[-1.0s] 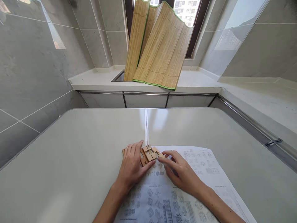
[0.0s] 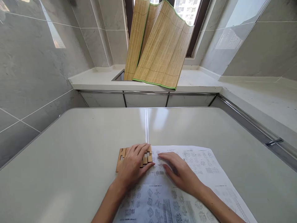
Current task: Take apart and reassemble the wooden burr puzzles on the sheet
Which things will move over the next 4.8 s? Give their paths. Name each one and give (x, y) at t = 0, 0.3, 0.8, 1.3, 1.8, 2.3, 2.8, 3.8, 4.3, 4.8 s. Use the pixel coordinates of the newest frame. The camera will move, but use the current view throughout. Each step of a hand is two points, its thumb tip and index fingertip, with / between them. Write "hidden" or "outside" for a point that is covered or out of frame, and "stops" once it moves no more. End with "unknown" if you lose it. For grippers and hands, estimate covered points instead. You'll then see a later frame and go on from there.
dark wooden notched plank: (127, 152) (127, 152) (128, 159) (128, 159) (128, 159) (128, 159) (128, 159) hidden hidden (135, 200)
dark wooden plank with oval slot: (139, 161) (137, 160) (134, 158) (134, 158) (134, 158) (134, 158) (134, 158) (135, 160) (130, 175) (141, 204)
left hand: (153, 162)/(152, 146) (153, 161)/(152, 146) (167, 183)/(166, 189) (166, 183)/(164, 190) (167, 182)/(164, 188) (167, 184)/(163, 190) (162, 185)/(158, 193) (137, 170)/(136, 151) (130, 186)/(131, 163) (137, 220)/(140, 190)
right hand: (166, 165)/(158, 157) (169, 158)/(165, 156) (173, 165)/(168, 172) (177, 170)/(176, 179) (181, 167)/(179, 175) stops

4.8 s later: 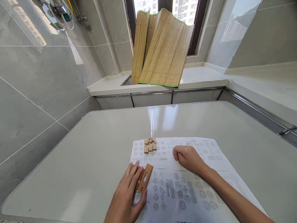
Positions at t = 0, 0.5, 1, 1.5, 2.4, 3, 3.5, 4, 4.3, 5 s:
dark wooden notched plank marked 3: hidden hidden (157, 176) (152, 181) (151, 179) (152, 181) (152, 180) (155, 194) (155, 197) (153, 208)
dark wooden notched plank: (141, 175) (158, 180) (162, 179) (157, 179) (148, 192) stops
dark wooden plank with oval slot: (145, 178) (164, 185) (170, 184) (169, 183) (169, 186) (168, 187) (168, 188) (164, 197) (166, 202) (163, 210)
left hand: (143, 189)/(144, 166) (161, 199)/(161, 173) (169, 200)/(164, 173) (154, 184)/(152, 170) (147, 186)/(146, 191) (150, 187)/(149, 184) (147, 185)/(147, 190) (144, 188)/(143, 200) (143, 190)/(143, 203) (141, 197)/(141, 211)
right hand: (182, 154)/(179, 161) (181, 154)/(178, 161) (181, 153)/(178, 160) (181, 154)/(177, 160) (171, 197)/(169, 170) (169, 195)/(169, 172) (170, 196)/(171, 174) (168, 222)/(167, 176) outside/(164, 181) outside/(162, 187)

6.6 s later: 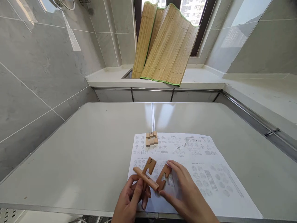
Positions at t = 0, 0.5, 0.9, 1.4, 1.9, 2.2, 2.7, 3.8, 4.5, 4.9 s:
dark wooden notched plank marked 3: (148, 170) (144, 167) (144, 167) (160, 173) (167, 179) (199, 155) (214, 146) (211, 141) stops
dark wooden notched plank: (163, 178) (164, 175) (158, 178) (160, 187) (170, 192) (199, 160) (213, 150) (209, 143) stops
dark wooden plank with oval slot: (146, 178) (143, 176) (142, 176) (155, 181) (164, 186) (203, 158) (218, 147) (214, 142) stops
light wooden notched block: (148, 139) (148, 139) (148, 139) (148, 139) (148, 139) (148, 139) (148, 139) (146, 136) (148, 127) (143, 126)
light wooden notched block: (156, 138) (156, 138) (156, 138) (156, 138) (156, 138) (156, 138) (156, 138) (156, 137) (159, 130) (160, 132)
left hand: (145, 179)/(148, 185) (145, 179)/(147, 179) (146, 178)/(146, 174) (157, 188)/(159, 185) (171, 198)/(169, 192) (161, 190)/(162, 196) (161, 188)/(162, 196) (151, 146)/(149, 132) (151, 139)/(145, 127) (146, 138)/(141, 128)
right hand: (165, 189)/(166, 163) (167, 186)/(166, 163) (162, 194)/(159, 166) (162, 199)/(159, 170) (175, 202)/(167, 171) (198, 164)/(204, 147) (211, 149)/(218, 141) (157, 144)/(156, 140) (163, 134)/(161, 132) (164, 134)/(162, 134)

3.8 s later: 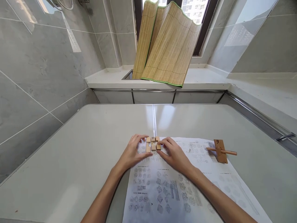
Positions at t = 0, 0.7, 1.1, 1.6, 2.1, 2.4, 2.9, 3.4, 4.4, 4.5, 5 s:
light wooden notched block: (148, 145) (149, 139) (143, 138) stops
light wooden notched block: (158, 144) (162, 136) (164, 139) (162, 138) (151, 142) (140, 139) (143, 138) (148, 135) (153, 141) (154, 141) (155, 143)
left hand: (153, 154)/(150, 138) (153, 146)/(146, 132) (147, 144)/(142, 133) (148, 144)/(142, 133) (147, 139)/(149, 141) (139, 133)/(141, 140) (143, 139)/(147, 140) (148, 138)/(151, 132) (155, 145)/(156, 134) (156, 145)/(157, 136) (159, 148)/(159, 138)
right hand: (160, 150)/(158, 146) (166, 142)/(164, 138) (167, 141)/(165, 140) (163, 145)/(164, 141) (157, 153)/(157, 143) (157, 159)/(150, 147) (158, 155)/(156, 151) (157, 154)/(153, 149) (164, 145)/(158, 141) stops

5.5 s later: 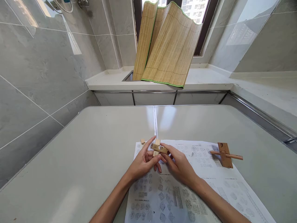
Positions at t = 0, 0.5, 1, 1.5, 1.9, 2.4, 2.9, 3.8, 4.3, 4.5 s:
light wooden notched block: (143, 142) (143, 142) (143, 142) (143, 142) (143, 142) (143, 142) (159, 156) (165, 155) stops
light wooden notched block with number: (160, 149) (159, 149) (158, 148) (158, 149) (156, 147) (138, 136) (150, 143) (158, 150) (158, 152) (159, 153)
light wooden notched block: (156, 150) (157, 151) (157, 152) (158, 154) (156, 152) (139, 139) (150, 147) (160, 158) (161, 160) (162, 162)
left hand: (162, 155)/(156, 137) (163, 157)/(159, 140) (163, 157)/(159, 142) (164, 163)/(160, 145) (162, 160)/(156, 144) (143, 139)/(138, 133) (154, 147)/(152, 140) (164, 170)/(160, 146) (168, 174)/(164, 148) (168, 174)/(164, 149)
right hand: (164, 154)/(159, 145) (165, 154)/(159, 144) (164, 154)/(164, 151) (164, 154)/(163, 151) (163, 153)/(163, 147) (164, 156)/(160, 153) (158, 164)/(158, 148) (167, 157)/(162, 149) stops

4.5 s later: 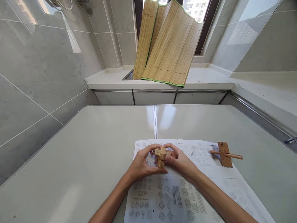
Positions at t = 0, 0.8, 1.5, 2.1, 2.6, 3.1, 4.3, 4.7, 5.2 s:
light wooden notched block: (162, 154) (163, 145) (199, 139) stops
light wooden notched block with number: (158, 152) (160, 143) (202, 140) stops
light wooden notched block: (161, 161) (162, 148) (199, 136) (201, 142) stops
left hand: (168, 173)/(163, 148) (163, 162)/(157, 138) (159, 154)/(158, 144) (148, 134)/(148, 134) (147, 129)/(147, 133) stops
right hand: (165, 155)/(162, 148) (167, 144)/(164, 152) (197, 139)/(196, 141) (166, 146)/(166, 154) (163, 150)/(167, 159) (162, 151)/(172, 160) stops

